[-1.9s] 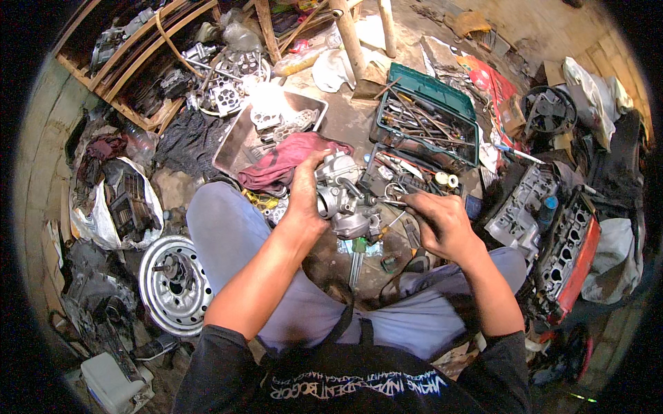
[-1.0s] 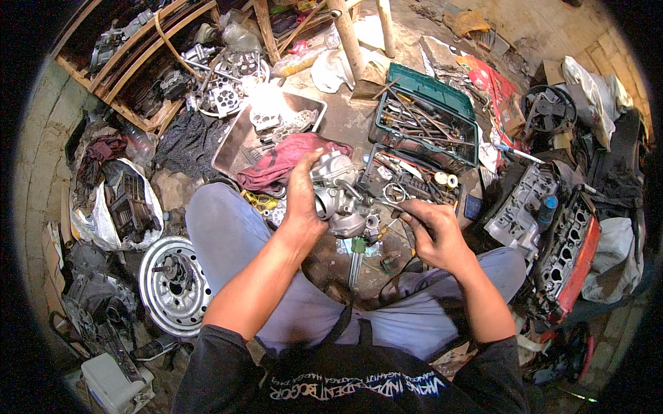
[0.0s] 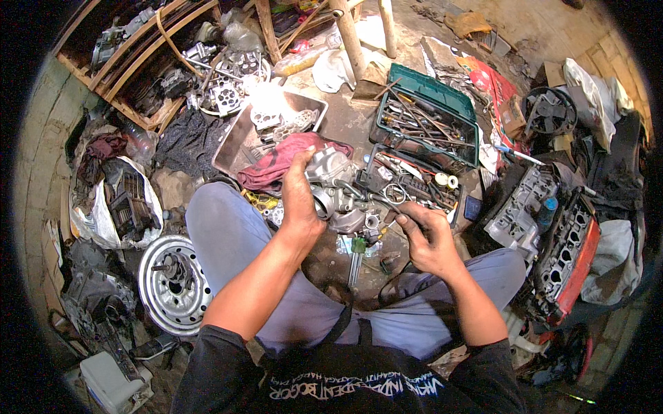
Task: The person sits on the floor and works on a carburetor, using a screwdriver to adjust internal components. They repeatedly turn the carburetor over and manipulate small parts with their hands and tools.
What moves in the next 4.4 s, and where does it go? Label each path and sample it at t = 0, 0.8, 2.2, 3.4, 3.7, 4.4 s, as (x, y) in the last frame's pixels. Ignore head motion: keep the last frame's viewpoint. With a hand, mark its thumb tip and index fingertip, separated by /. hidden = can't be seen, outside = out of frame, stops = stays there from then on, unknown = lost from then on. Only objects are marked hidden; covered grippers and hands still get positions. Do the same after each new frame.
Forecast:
thin metal screwdriver: (395, 208) (431, 164) hidden hidden hidden hidden
round metal carburetor cap: (390, 266) hidden (389, 268) (407, 219) (402, 210) (404, 212)
black choke unit with green connector: hidden hidden (394, 261) (415, 208) (413, 201) (416, 206)
left hand: (312, 150)/(324, 147) (306, 153)/(322, 152) (324, 160)/(331, 161) (305, 165)/(323, 161) (318, 161)/(334, 160) (326, 162)/(339, 162)
right hand: (399, 219)/(396, 214) (431, 173)/(430, 172) (385, 260)/(396, 265) (428, 198)/(404, 193) (428, 193)/(405, 184) (403, 216)/(407, 173)

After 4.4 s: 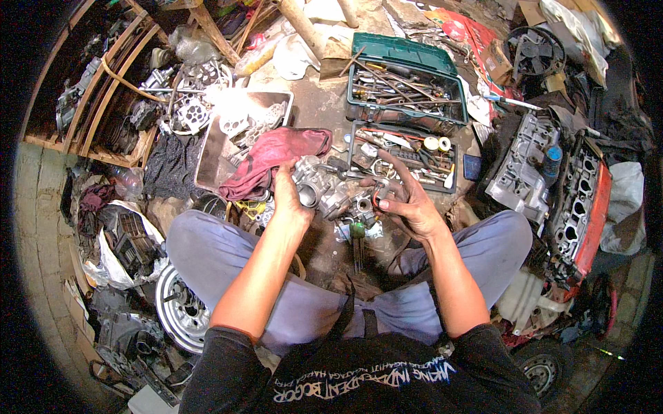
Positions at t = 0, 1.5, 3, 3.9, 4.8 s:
silver carburetor body: (322, 187) (343, 171) (347, 183) (345, 185) (358, 200)
round metal carburetor cap: (383, 199) (404, 186) (344, 205) (340, 205) (353, 215)
black choke unit with green connector: (397, 189) (418, 181) (404, 192) stops
left hand: (295, 160)/(309, 155) (314, 153)/(312, 147) (322, 152)/(356, 156) (320, 151)/(353, 148) (349, 171)/(368, 182)
right hand: (381, 205)/(382, 153) (385, 185)/(400, 148) (368, 210)/(385, 174) (398, 199)/(388, 163) (391, 199)/(394, 182)

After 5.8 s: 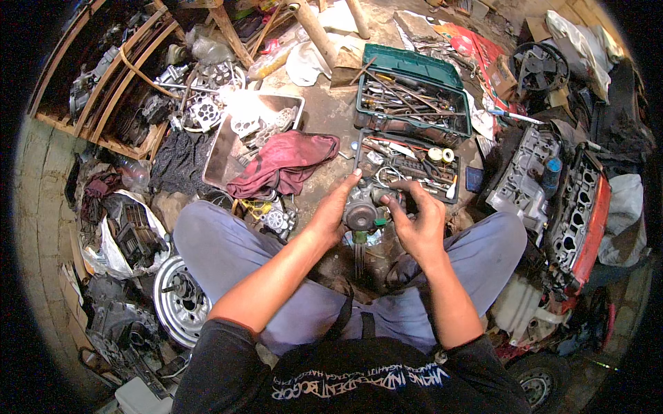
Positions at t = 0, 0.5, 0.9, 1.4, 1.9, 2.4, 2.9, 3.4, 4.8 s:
silver carburetor body: (364, 202) (363, 203) (361, 201) (357, 188) (360, 181) (362, 170) (327, 154) (319, 187) (317, 193)
round metal carburetor cap: (360, 217) (361, 218) (359, 221) (362, 217) (366, 212) (366, 203) (333, 175) (322, 202) (316, 202)
black choke unit with green connector: (393, 197) (390, 201) (382, 200) (384, 198) (388, 197) (388, 179) (340, 146) (331, 181) (320, 179)
left hand: (354, 172)/(368, 179) (354, 175)/(364, 182) (355, 174)/(354, 177) (359, 174)/(351, 158) (376, 187)/(356, 151) (379, 186)/(359, 137) (322, 146)/(323, 133) (320, 178)/(314, 176) (306, 175)/(326, 176)
right hand: (388, 201)/(395, 188) (383, 206)/(383, 193) (379, 207)/(384, 191) (379, 208)/(394, 192) (383, 208)/(395, 192) (385, 191)/(395, 173) (402, 126)/(396, 132) (386, 207)/(377, 199) (391, 204)/(387, 198)

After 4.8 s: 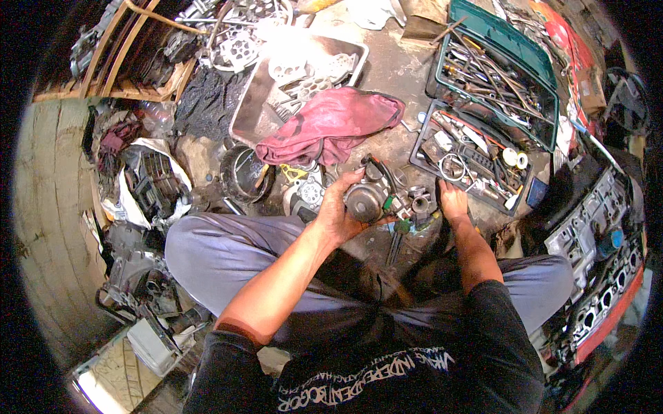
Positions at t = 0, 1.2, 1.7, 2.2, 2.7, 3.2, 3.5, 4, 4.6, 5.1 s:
silver carburetor body: (367, 190) (382, 206) (345, 204) (327, 215) (338, 202) (352, 209) (357, 207) (364, 209) (368, 211) (433, 315)
round metal carburetor cap: (364, 203) (391, 226) (386, 232) (368, 247) (372, 235) (383, 242) (387, 242) (389, 240) (395, 239) (452, 323)
black choke unit with green connector: (375, 173) (406, 186) (398, 184) (389, 206) (395, 194) (410, 205) (414, 203) (420, 204) (425, 197) (517, 292)
left hand: (357, 168)/(383, 167) (374, 199)/(379, 176) (351, 218)/(318, 150) (366, 227)/(306, 164) (369, 212)/(321, 155) (378, 219)/(330, 160) (375, 218)/(330, 160) (368, 210)/(323, 157) (376, 213)/(318, 164) (443, 308)/(359, 288)
right hand: (444, 192)/(441, 182) (493, 129)/(493, 129) (475, 273)/(485, 275) (393, 266)/(388, 279) (396, 243)/(397, 252) (403, 254)/(408, 260) (408, 254)/(412, 260) (420, 239)/(419, 229) (420, 227)/(425, 217) (493, 311)/(504, 308)

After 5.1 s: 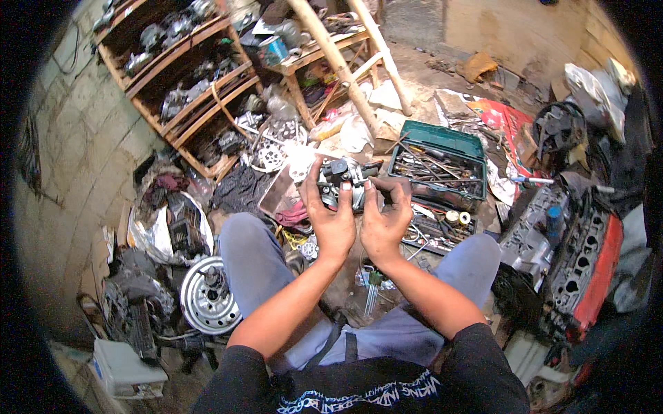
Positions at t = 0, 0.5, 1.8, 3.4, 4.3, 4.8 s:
silver carburetor body: (342, 181) (505, 167) (593, 331) hidden hidden hidden
round metal carburetor cap: (357, 200) (506, 200) (570, 359) hidden hidden outside
black choke unit with green connector: (370, 172) (534, 180) (588, 374) hidden hidden hidden
left hand: (348, 186)/(319, 162) (496, 172)/(491, 117) (585, 339)/(618, 293) unknown
right hand: (369, 187)/(372, 183) (522, 192)/(532, 192) (577, 369)/(579, 372) unknown

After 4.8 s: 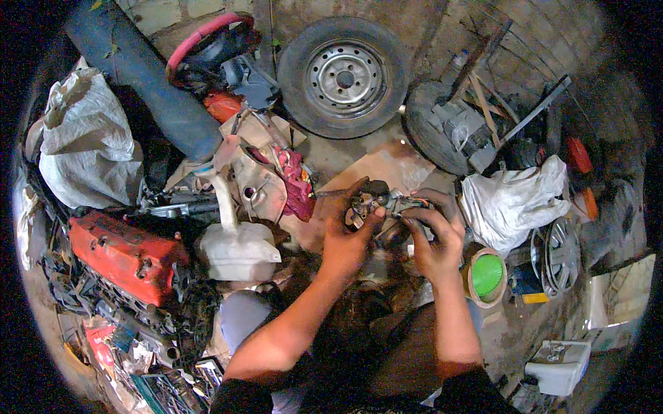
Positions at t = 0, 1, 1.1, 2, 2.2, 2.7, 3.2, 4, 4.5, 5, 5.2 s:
silver carburetor body: (376, 207) (399, 234) (399, 234) (397, 234) (397, 234) (402, 232) (431, 225) (424, 225) stops
round metal carburetor cap: (392, 233) (411, 259) (411, 259) (408, 259) (409, 259) (414, 258) (439, 256) (434, 255) stops
black choke unit with green connector: (411, 204) (431, 235) (432, 235) (428, 235) (427, 236) (433, 234) (463, 229) (459, 229) stops
left hand: (384, 210)/(363, 182) (407, 237)/(393, 207) (407, 237)/(393, 208) (404, 237)/(389, 208) (404, 237)/(388, 208) (410, 236)/(395, 205) (436, 230)/(422, 194) (432, 233)/(412, 196) stops
right hand: (411, 222)/(409, 209) (428, 253)/(427, 240) (426, 253)/(427, 240) (424, 249)/(427, 242) (425, 248)/(427, 243) (427, 247)/(432, 236) (456, 243)/(463, 239) (451, 245)/(456, 235) stops

